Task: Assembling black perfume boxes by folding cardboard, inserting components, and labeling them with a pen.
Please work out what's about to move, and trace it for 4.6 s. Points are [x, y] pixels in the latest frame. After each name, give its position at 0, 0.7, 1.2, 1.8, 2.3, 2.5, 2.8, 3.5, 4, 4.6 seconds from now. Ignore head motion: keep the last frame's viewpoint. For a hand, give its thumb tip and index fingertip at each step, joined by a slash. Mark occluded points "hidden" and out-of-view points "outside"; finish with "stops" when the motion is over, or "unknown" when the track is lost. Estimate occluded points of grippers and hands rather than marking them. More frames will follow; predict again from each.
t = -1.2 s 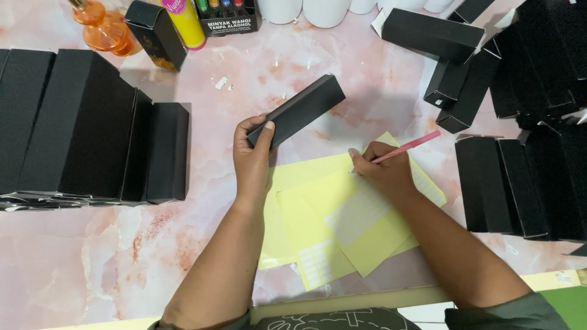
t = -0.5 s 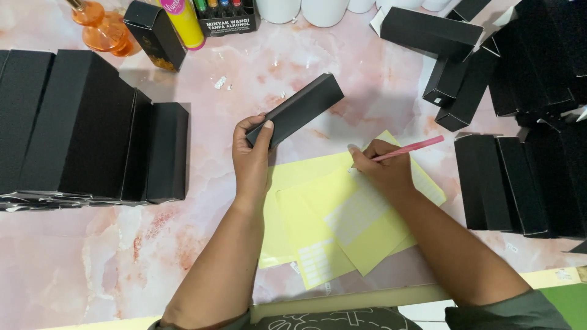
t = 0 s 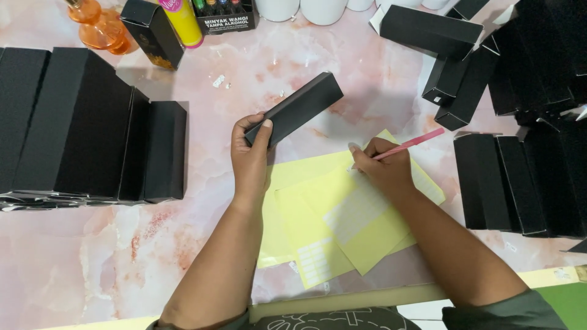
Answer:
pink pen: [404, 147] [398, 150] [399, 149] [401, 148] [400, 149] [400, 149] [401, 149] [376, 116] [374, 128] [374, 128]
right hand: [354, 150]/[363, 165] [351, 152]/[367, 167] [352, 150]/[366, 167] [356, 151]/[368, 166] [355, 151]/[369, 167] [355, 152]/[369, 168] [356, 150]/[370, 167] [375, 146]/[390, 138] [360, 170]/[354, 164] [358, 171]/[353, 166]

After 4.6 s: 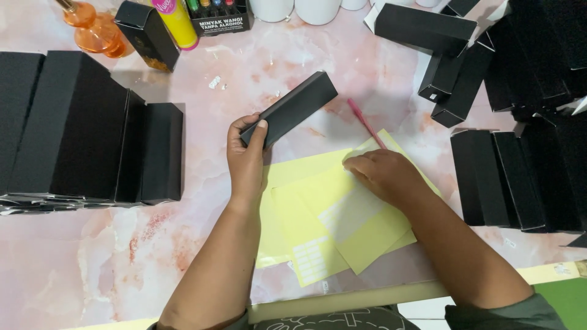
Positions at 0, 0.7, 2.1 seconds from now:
long black perfume box: [289, 109] [289, 109] [324, 118]
small white sticker label: hidden [347, 168] [379, 136]
left hand: [262, 122]/[256, 120] [263, 122]/[256, 120] [278, 137]/[285, 124]
right hand: [356, 170]/[351, 165] [352, 172]/[351, 167] [383, 135]/[386, 134]

